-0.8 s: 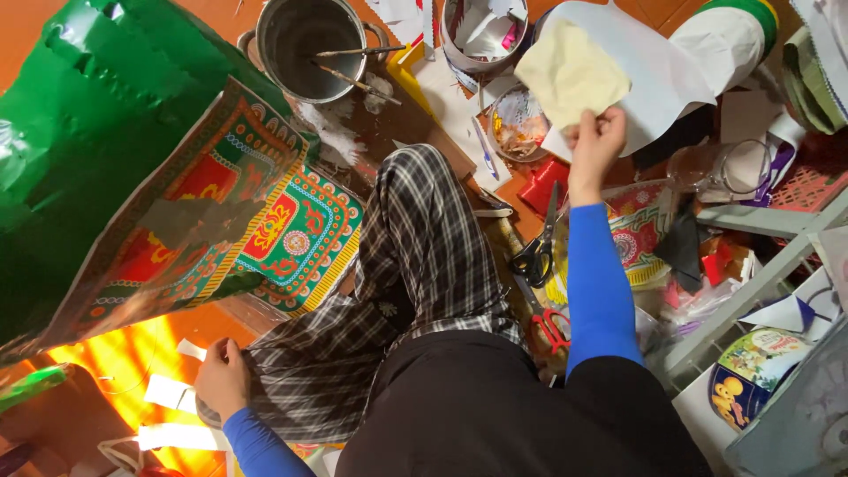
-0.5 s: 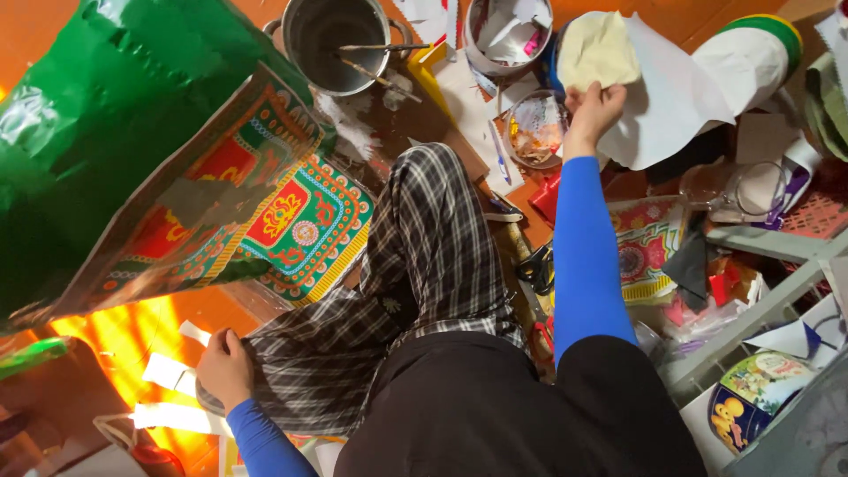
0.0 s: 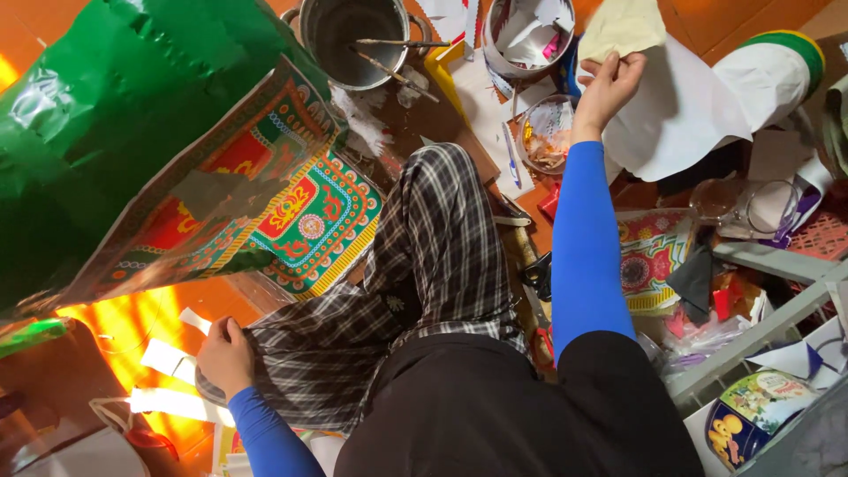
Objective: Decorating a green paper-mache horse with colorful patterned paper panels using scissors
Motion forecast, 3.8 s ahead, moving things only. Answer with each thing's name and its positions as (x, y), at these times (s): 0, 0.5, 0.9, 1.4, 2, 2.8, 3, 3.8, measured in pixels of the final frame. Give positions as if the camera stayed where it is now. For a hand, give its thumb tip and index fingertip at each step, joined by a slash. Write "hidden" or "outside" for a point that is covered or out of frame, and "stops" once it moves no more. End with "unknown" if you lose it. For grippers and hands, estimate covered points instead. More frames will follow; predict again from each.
pale yellow cloth: (623, 27) (589, 28) stops
left hand: (230, 321)/(228, 321) (230, 319)/(226, 318) (234, 316)/(230, 317) (235, 321)/(232, 323) (364, 259)/(355, 239) (446, 288)/(458, 262) stops
right hand: (615, 53)/(617, 53) (577, 72)/(603, 59) (473, 79)/(476, 82) (475, 103)/(474, 92) (456, 148)/(450, 144) (466, 94)/(469, 100) (468, 115)/(469, 99) (536, 170)/(524, 152)

